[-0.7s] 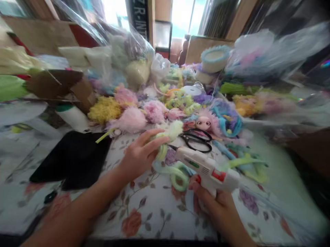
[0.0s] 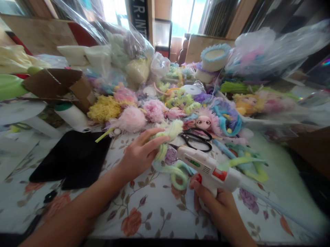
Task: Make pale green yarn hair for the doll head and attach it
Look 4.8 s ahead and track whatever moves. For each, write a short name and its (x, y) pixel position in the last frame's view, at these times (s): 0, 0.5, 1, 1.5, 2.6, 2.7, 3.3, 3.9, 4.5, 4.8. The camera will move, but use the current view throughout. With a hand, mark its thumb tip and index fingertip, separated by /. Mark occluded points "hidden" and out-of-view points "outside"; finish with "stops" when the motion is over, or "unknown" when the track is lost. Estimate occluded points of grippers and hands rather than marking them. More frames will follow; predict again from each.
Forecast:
right hand: (193, 179)/(195, 195) (194, 179)/(193, 191) (194, 178)/(194, 189) (194, 178)/(193, 190) (194, 175)/(194, 188) (194, 176)/(195, 190) (194, 177)/(194, 190) (196, 174)/(195, 184) (195, 175)/(195, 186) (195, 175)/(193, 184)

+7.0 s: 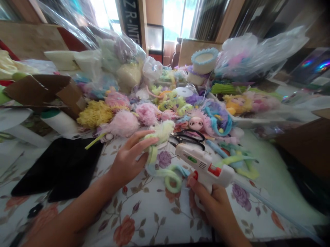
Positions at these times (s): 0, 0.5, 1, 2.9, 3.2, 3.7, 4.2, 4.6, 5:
white hot glue gun: (204, 167) (204, 167) (204, 166) (279, 155) stops
round white piece with pale green yarn: (160, 136) (160, 136) (160, 136) (156, 138) (153, 137) (159, 135) (169, 130) (157, 131) (152, 126)
left hand: (146, 148)/(158, 141) (146, 149)/(158, 142) (146, 149)/(158, 141) (152, 145)/(144, 128) (152, 145)/(145, 128) (158, 147)/(151, 129) (169, 145)/(161, 127) (152, 140)/(157, 132) (145, 134)/(156, 128)

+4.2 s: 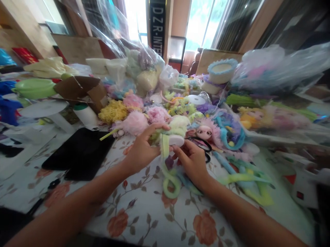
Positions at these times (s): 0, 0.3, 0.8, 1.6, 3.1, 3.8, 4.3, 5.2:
round white piece with pale green yarn: (174, 134) (163, 133) (159, 128) (169, 141) (159, 132) (160, 136) (164, 142) (166, 152)
green and blue chunky yarn strand: (171, 185) (170, 185) (170, 189) (180, 180) (179, 178) (177, 179) (180, 177) (181, 179)
left hand: (172, 149)/(167, 131) (157, 141)/(162, 134) (151, 135)/(162, 131) (167, 152)/(167, 138) (154, 139)/(164, 133) (156, 142)/(164, 135) (163, 149)/(169, 138) (170, 161)/(169, 141)
right hand: (172, 146)/(173, 149) (165, 151)/(164, 154) (163, 156)/(166, 144) (180, 140)/(183, 148) (173, 146)/(169, 142) (168, 146)/(170, 154) (174, 143)/(180, 151) (176, 144)/(177, 150)

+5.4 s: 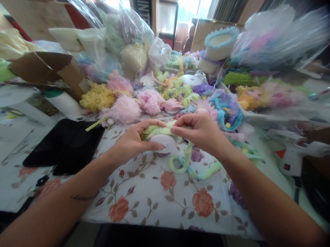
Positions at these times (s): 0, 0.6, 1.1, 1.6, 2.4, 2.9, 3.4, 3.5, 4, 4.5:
left hand: (166, 147)/(165, 126) (166, 147)/(164, 126) (164, 146)/(162, 125) (164, 146)/(162, 125) (163, 143)/(160, 122) (162, 142)/(159, 122) (161, 141)/(158, 120) stops

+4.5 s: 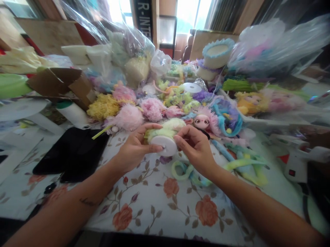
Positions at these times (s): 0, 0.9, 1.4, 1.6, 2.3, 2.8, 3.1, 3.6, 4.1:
left hand: (163, 148)/(160, 127) (166, 149)/(164, 131) (166, 147)/(164, 130) (166, 147)/(165, 132) (164, 145)/(164, 132) (165, 142)/(158, 126) (166, 145)/(157, 125) (165, 146)/(154, 128) (167, 148)/(152, 133)
right hand: (175, 136)/(180, 142) (174, 138)/(174, 140) (181, 132)/(181, 135) (179, 137)/(174, 137) (169, 149)/(162, 140) (167, 147)/(174, 124) (165, 149)/(170, 127) (164, 152)/(168, 134) (162, 153)/(166, 136)

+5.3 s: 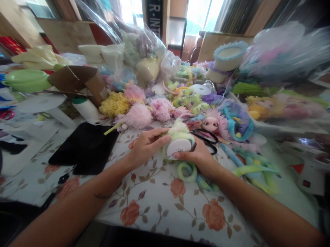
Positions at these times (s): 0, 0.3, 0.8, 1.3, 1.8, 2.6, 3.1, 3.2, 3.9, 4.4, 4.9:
round white piece with pale green yarn: (178, 143) (179, 142) (177, 144) (175, 149) (173, 151) (171, 152) (171, 155) (169, 155) (169, 154) (170, 156) (173, 156)
green and blue chunky yarn strand: (187, 172) (187, 171) (186, 173) (187, 174) (187, 176) (187, 177) (190, 179) stops
left hand: (172, 137)/(176, 132) (172, 138)/(175, 131) (170, 135)/(174, 133) (174, 146)/(171, 139) (175, 148)/(172, 142) (174, 146)/(171, 133) (170, 155)/(175, 133) (169, 157)/(178, 135) (174, 156)/(179, 137) (174, 152)/(178, 135) (177, 150)/(179, 148)
right hand: (175, 154)/(176, 138) (174, 155)/(176, 139) (172, 157)/(175, 140) (171, 164)/(174, 146) (170, 165)/(172, 147) (170, 166)/(171, 148) (173, 169)/(177, 157) (174, 169)/(176, 158) (173, 169)/(175, 157) (173, 171)/(174, 156) (172, 169)/(167, 144)

